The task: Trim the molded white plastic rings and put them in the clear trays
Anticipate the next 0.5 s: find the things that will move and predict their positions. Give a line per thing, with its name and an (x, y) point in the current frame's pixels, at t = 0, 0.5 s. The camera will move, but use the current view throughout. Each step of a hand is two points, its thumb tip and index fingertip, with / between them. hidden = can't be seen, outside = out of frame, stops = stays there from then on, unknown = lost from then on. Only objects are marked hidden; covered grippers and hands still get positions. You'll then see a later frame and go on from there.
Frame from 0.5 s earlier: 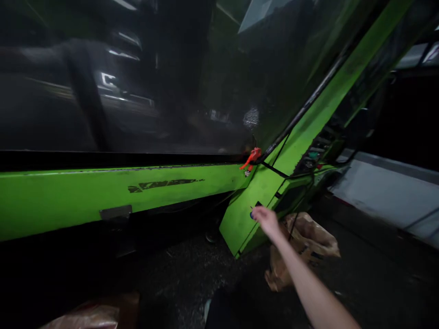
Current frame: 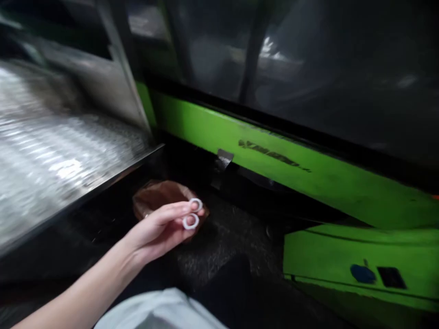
red air blow gun: (337, 276) outside
pair of white plastic rings: (193, 214) (158, 276)
left hand: (190, 219)/(192, 215) (165, 264)/(158, 277)

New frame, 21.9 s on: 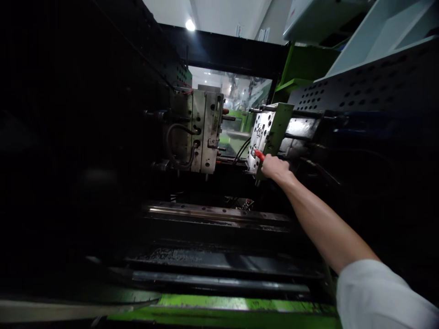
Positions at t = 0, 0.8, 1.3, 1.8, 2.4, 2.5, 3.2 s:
red air blow gun: (260, 156) (188, 223) (94, 310) outside stops

